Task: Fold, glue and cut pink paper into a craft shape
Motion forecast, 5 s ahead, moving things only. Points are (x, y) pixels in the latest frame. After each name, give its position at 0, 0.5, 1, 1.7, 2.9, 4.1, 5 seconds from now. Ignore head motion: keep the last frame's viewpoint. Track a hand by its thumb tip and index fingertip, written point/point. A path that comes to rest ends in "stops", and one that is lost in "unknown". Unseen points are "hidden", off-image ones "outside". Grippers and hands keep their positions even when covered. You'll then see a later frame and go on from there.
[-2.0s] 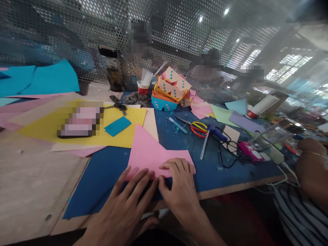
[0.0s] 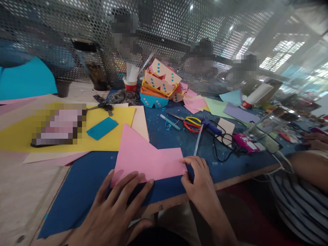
left hand: (154, 219)/(154, 184) (151, 215)/(152, 183) (149, 178)/(151, 180) (137, 175)/(145, 167) (122, 181)/(133, 165) (145, 175)/(147, 175) (137, 175)/(141, 169)
right hand: (189, 174)/(181, 163) (193, 172)/(184, 163) (187, 169)/(183, 163) (187, 169)/(183, 163) (186, 169)/(183, 163) (176, 172)/(172, 170) (170, 177)/(161, 167)

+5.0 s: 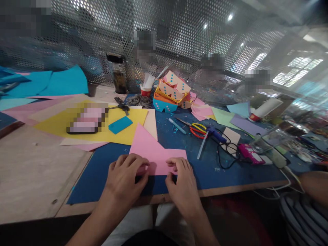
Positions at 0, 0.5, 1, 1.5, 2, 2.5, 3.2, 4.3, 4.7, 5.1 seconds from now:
left hand: (145, 168)/(148, 164) (136, 171)/(142, 165) (128, 168)/(138, 165) (120, 172)/(136, 164) (128, 171)/(139, 164) (139, 170)/(139, 165) (141, 179)/(152, 180) (153, 169)/(154, 168) (150, 169)/(150, 169) (149, 170)/(149, 169)
right hand: (174, 175)/(166, 164) (184, 174)/(177, 165) (193, 175)/(185, 167) (194, 174)/(186, 167) (193, 173)/(186, 166) (193, 171)/(186, 168) (166, 178)/(153, 177) (166, 172)/(162, 169) (172, 172)/(167, 167) (179, 171)/(174, 166)

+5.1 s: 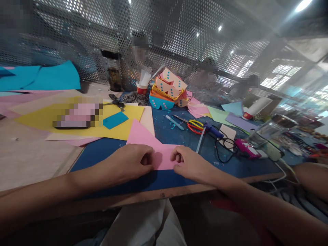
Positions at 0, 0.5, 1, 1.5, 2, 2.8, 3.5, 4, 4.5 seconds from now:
left hand: (146, 165)/(146, 165) (147, 166)/(145, 166) (148, 165)/(146, 166) (145, 165)/(157, 171) (138, 169)/(148, 173) (117, 170)/(131, 174) (104, 178)/(121, 176) (123, 144)/(135, 141) (145, 136)/(151, 135)
right hand: (178, 167)/(172, 161) (184, 166)/(178, 161) (192, 166)/(182, 160) (192, 168)/(181, 166) (192, 168)/(181, 166) (192, 168)/(181, 166) (192, 168)/(181, 166) (183, 159)/(176, 156) (170, 154)/(168, 146)

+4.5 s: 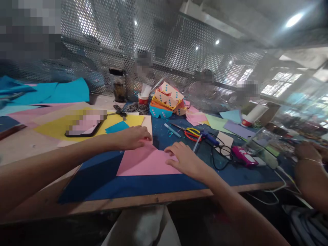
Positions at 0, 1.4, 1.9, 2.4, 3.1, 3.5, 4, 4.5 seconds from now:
pink paper sheet: (149, 159) (142, 175) (150, 180) (151, 181) (151, 179) (152, 179) (152, 179) (150, 171)
left hand: (144, 144)/(150, 143) (111, 157)/(111, 154) (156, 164)/(159, 151) (157, 161)/(161, 150) (155, 152)/(162, 146) (155, 152)/(161, 147) (156, 150)/(162, 146) (156, 139)/(157, 132)
right hand: (167, 160)/(165, 152) (166, 142)/(168, 144) (170, 143)/(171, 147) (172, 143)/(170, 144) (173, 145)/(168, 145) (173, 144)/(169, 143) (173, 145)/(169, 145) (172, 134)/(170, 130)

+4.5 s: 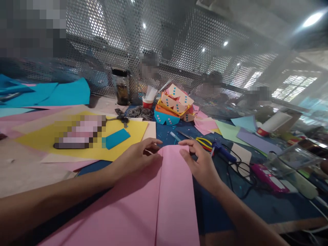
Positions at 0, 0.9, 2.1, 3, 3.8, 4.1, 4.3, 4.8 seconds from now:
pink paper sheet: (153, 202) (152, 205) (149, 209) (146, 210) (149, 213) (148, 213) (148, 214) (145, 220)
left hand: (161, 156)/(162, 144) (159, 154)/(157, 155) (155, 158)/(155, 160) (154, 150)/(155, 152) (157, 171)/(162, 165) (157, 172)/(162, 166) (156, 173)/(162, 166) (154, 185)/(162, 168)
right hand: (182, 150)/(179, 144) (161, 149)/(160, 152) (160, 156)/(159, 157) (172, 151)/(171, 151) (177, 159)/(173, 156) (178, 162)/(173, 157) (177, 160)/(175, 153) (179, 173)/(172, 171)

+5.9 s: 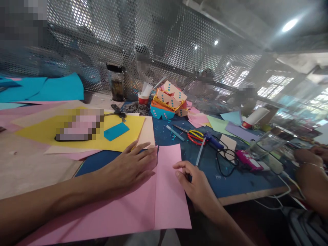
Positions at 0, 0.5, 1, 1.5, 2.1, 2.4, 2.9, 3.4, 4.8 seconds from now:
pink paper sheet: (147, 198) (150, 191) (150, 192) (150, 190) (148, 175) (148, 174) (148, 174) (148, 175) (134, 174)
left hand: (152, 172)/(159, 157) (149, 186)/(158, 168) (147, 186)/(158, 167) (148, 186)/(159, 167) (150, 200)/(163, 173) (151, 203)/(163, 170) (151, 204)/(165, 171) (146, 219)/(162, 178) (139, 240)/(160, 187)
right hand: (177, 171)/(173, 169) (178, 169)/(175, 168) (179, 171)/(176, 170) (181, 177)/(177, 175) (183, 173)/(180, 172) (182, 178)/(178, 174) (184, 178)/(180, 177) (185, 184)/(178, 184) (186, 195)/(179, 189)

